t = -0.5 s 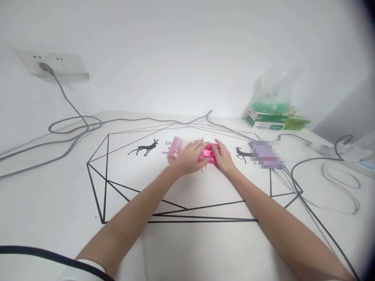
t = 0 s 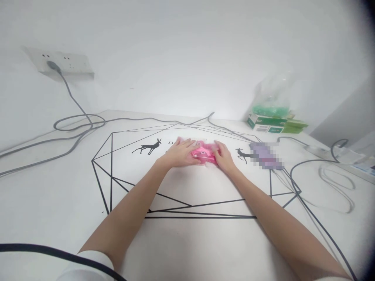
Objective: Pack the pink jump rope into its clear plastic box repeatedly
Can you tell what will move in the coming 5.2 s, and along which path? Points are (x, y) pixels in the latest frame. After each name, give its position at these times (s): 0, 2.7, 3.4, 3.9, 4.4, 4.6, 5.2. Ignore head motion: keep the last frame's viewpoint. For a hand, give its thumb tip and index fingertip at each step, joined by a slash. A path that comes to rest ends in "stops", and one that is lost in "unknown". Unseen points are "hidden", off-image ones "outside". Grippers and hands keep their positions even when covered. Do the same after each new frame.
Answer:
right hand: (214, 147)/(214, 141) (208, 144)/(205, 140) (209, 157)/(205, 147) (208, 163)/(205, 147) (205, 162)/(202, 146) (208, 162)/(204, 147) (207, 162)/(204, 157)

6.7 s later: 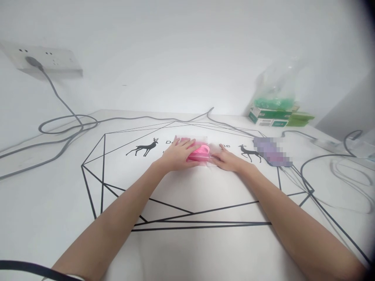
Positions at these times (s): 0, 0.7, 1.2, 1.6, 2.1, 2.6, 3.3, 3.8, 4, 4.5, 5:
left hand: (202, 164)/(200, 146) (203, 164)/(201, 147) (216, 161)/(209, 142) (213, 158)/(209, 141) (211, 155)/(210, 144) (210, 156)/(214, 144) (207, 155)/(208, 150) (206, 155)/(209, 149) (206, 155)/(209, 150) (207, 154)/(210, 147) (210, 155)/(213, 144)
right hand: (209, 160)/(204, 160) (214, 154)/(209, 150) (214, 155)/(207, 142) (218, 153)/(210, 149) (214, 156)/(210, 149) (213, 158)/(208, 141) (213, 152)/(208, 136) (209, 146)/(203, 135) (210, 147)/(206, 136) (212, 151)/(205, 142) (212, 155)/(206, 150)

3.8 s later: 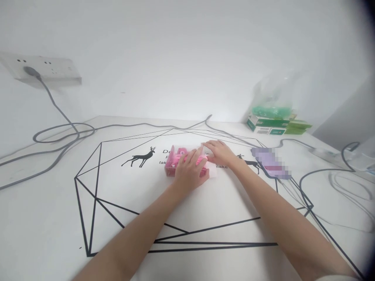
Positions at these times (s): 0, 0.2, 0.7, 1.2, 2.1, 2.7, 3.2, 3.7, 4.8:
left hand: (204, 168)/(207, 161) (204, 168)/(206, 162) (205, 167)/(207, 159) (207, 168)/(211, 156) (208, 169)/(210, 166) (206, 168)/(207, 165) (209, 169)/(209, 161) (187, 179)/(187, 151) (187, 172)/(190, 159)
right hand: (207, 157)/(201, 145) (208, 157)/(204, 146) (210, 162)/(203, 152) (209, 167)/(204, 161) (213, 163)/(208, 157) (215, 155)/(214, 147) (212, 153)/(209, 146) unknown

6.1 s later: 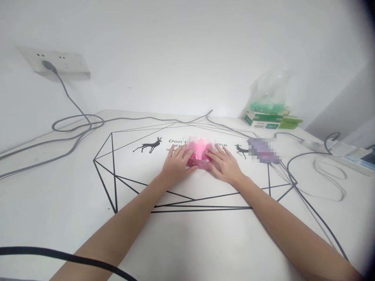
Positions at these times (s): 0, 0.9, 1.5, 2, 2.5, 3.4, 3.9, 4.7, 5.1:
left hand: (197, 166)/(194, 152) (197, 165)/(195, 154) (185, 155)/(186, 148) (182, 158)/(181, 154) (181, 158)/(181, 154) (195, 161)/(194, 152) (183, 155)/(188, 147) (190, 162)/(194, 155) (182, 158)/(188, 152)
right hand: (210, 164)/(206, 154) (214, 162)/(208, 152) (221, 154)/(215, 147) (221, 159)/(217, 156) (221, 159)/(218, 156) (215, 156)/(209, 152) (207, 164)/(201, 157) (213, 152)/(209, 149) (211, 156)/(207, 151)

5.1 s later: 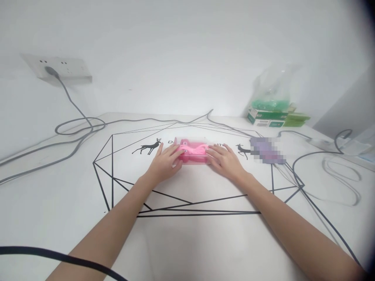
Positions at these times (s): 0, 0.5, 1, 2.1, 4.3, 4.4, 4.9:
clear plastic box: (193, 152) (193, 151) (189, 151) (189, 159) stops
left hand: (180, 160)/(185, 153) (184, 161)/(188, 154) (196, 159)/(201, 142) (202, 167)/(205, 149) (211, 172)/(203, 175) (212, 173)/(203, 176) (205, 168)/(202, 174)
right hand: (209, 158)/(205, 152) (209, 160)/(203, 154) (212, 155)/(206, 148) (213, 152)/(206, 152) (213, 167)/(205, 155) (213, 167)/(205, 154) (211, 159)/(204, 147)

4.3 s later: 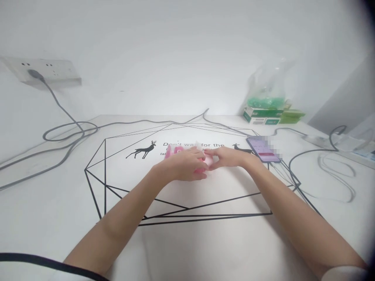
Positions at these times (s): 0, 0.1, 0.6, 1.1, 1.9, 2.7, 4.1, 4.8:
left hand: (207, 176)/(199, 179) (208, 177)/(199, 180) (201, 172)/(198, 178) unknown
right hand: (209, 170)/(201, 158) (209, 170)/(201, 157) (207, 161)/(200, 149) (205, 151)/(196, 140) (204, 166)/(196, 154) (201, 172)/(193, 152) (200, 174)/(192, 160) (200, 172)/(192, 161)

